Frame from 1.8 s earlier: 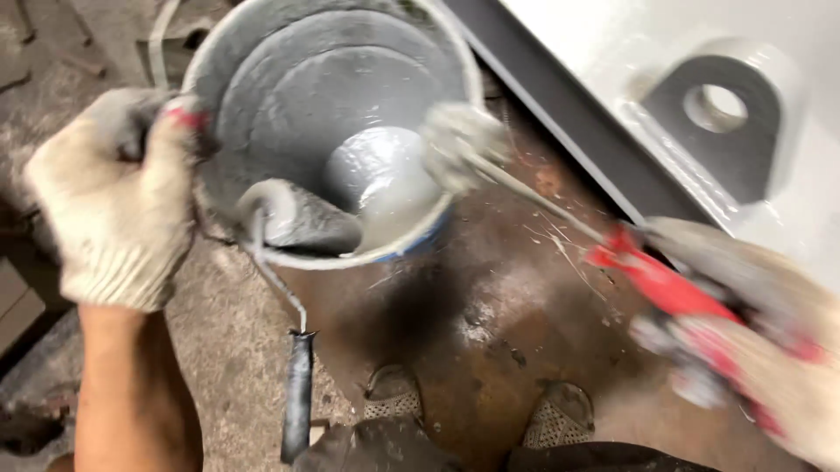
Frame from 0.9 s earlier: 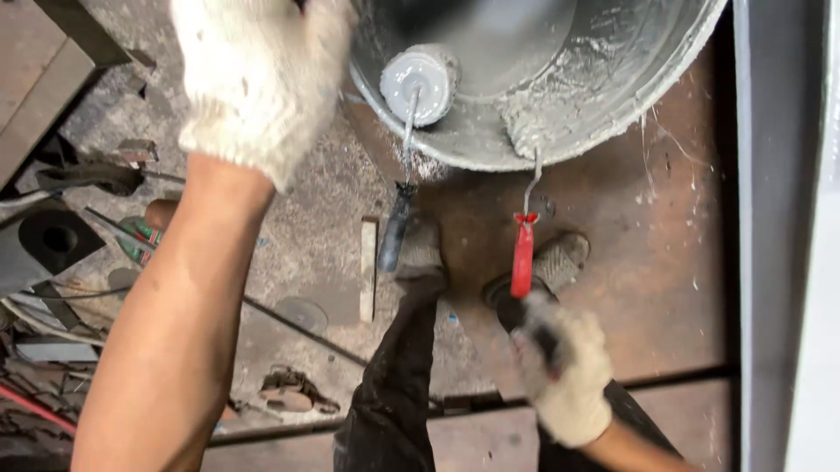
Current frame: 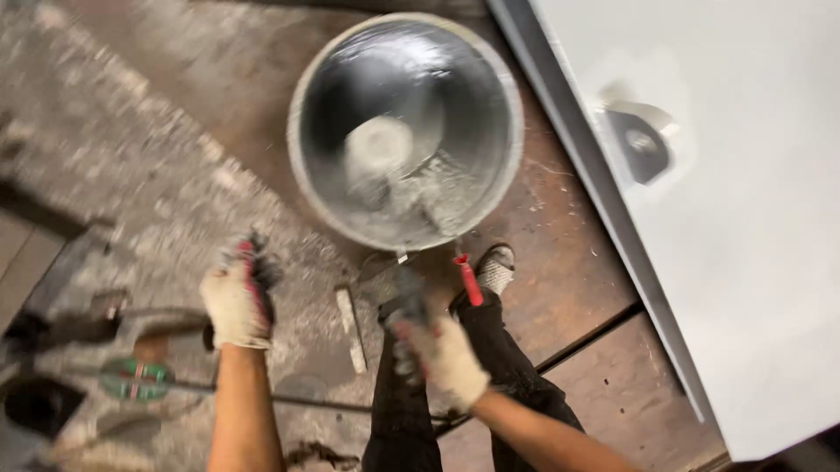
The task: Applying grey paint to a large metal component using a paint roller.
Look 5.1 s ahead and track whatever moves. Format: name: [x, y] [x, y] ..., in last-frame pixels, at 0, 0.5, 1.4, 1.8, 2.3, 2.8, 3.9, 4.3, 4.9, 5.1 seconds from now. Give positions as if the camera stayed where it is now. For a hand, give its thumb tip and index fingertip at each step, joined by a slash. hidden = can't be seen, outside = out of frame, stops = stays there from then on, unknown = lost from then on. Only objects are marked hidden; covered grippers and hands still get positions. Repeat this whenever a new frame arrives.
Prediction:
blue paint bucket: [404, 131] [404, 131] [404, 131] [404, 131] [404, 131] [404, 131] [404, 131] [398, 86] [401, 101] [387, 92]
large black-handled paint roller: [391, 216] [394, 140] [387, 122] [379, 135] [365, 91] [368, 87] [341, 70] [347, 83] stops
left hand: [241, 246]/[246, 237] [294, 424]/[304, 416] [325, 459]/[330, 449] outside/[352, 468] [331, 463]/[335, 453] [350, 469]/[353, 457] [273, 206]/[268, 189] [312, 171]/[301, 171] [319, 183]/[322, 185] [275, 171]/[298, 156]
right hand: [404, 327]/[397, 329] [450, 169]/[464, 161] [420, 162]/[416, 124] [367, 109]/[369, 102] [419, 141]/[413, 93] [394, 118]/[397, 96] [402, 107]/[380, 66] [391, 106]/[367, 88] [390, 118]/[376, 84] [384, 97]/[362, 84]

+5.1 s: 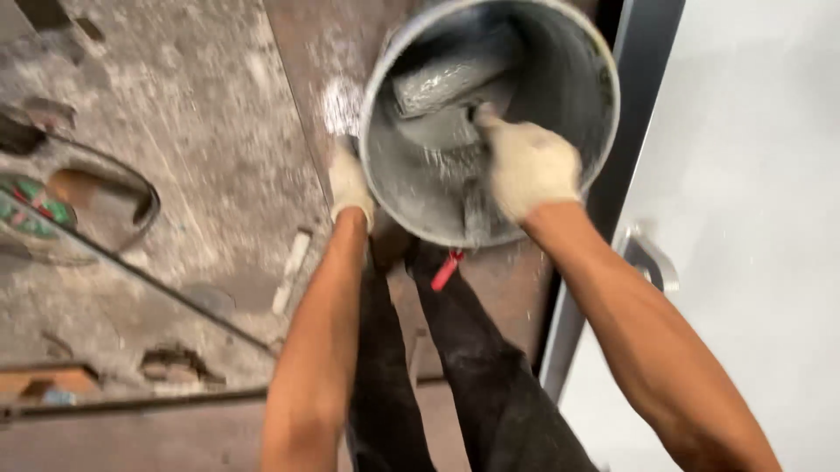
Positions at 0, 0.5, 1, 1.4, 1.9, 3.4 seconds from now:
large black-handled paint roller: [459, 87] [480, 114] [482, 131] [525, 158] [516, 208] outside
left hand: [336, 120]/[361, 113] [336, 137]/[367, 141] [339, 133]/[359, 124] [303, 249]/[310, 234] [270, 341]/[275, 324] [531, 402]/[528, 379]
right hand: [499, 143]/[485, 114] [514, 192]/[516, 141] [545, 228]/[574, 165] [542, 335]/[551, 279] [541, 361]/[493, 319] outside/[836, 430]

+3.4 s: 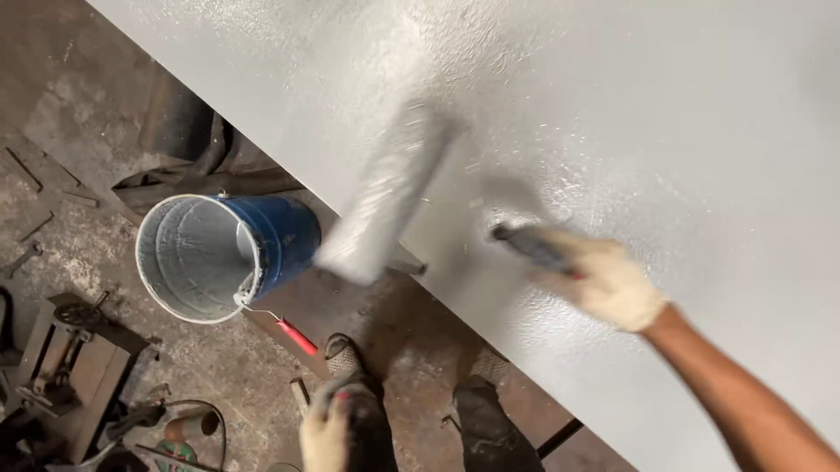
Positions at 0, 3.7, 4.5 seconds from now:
large black-handled paint roller: [407, 216] hidden [560, 197]
left hand: [345, 397]/[347, 381] [488, 432]/[493, 432] [474, 402]/[470, 410]
right hand: [530, 274]/[519, 231] [462, 46]/[468, 46] [601, 253]/[613, 232]

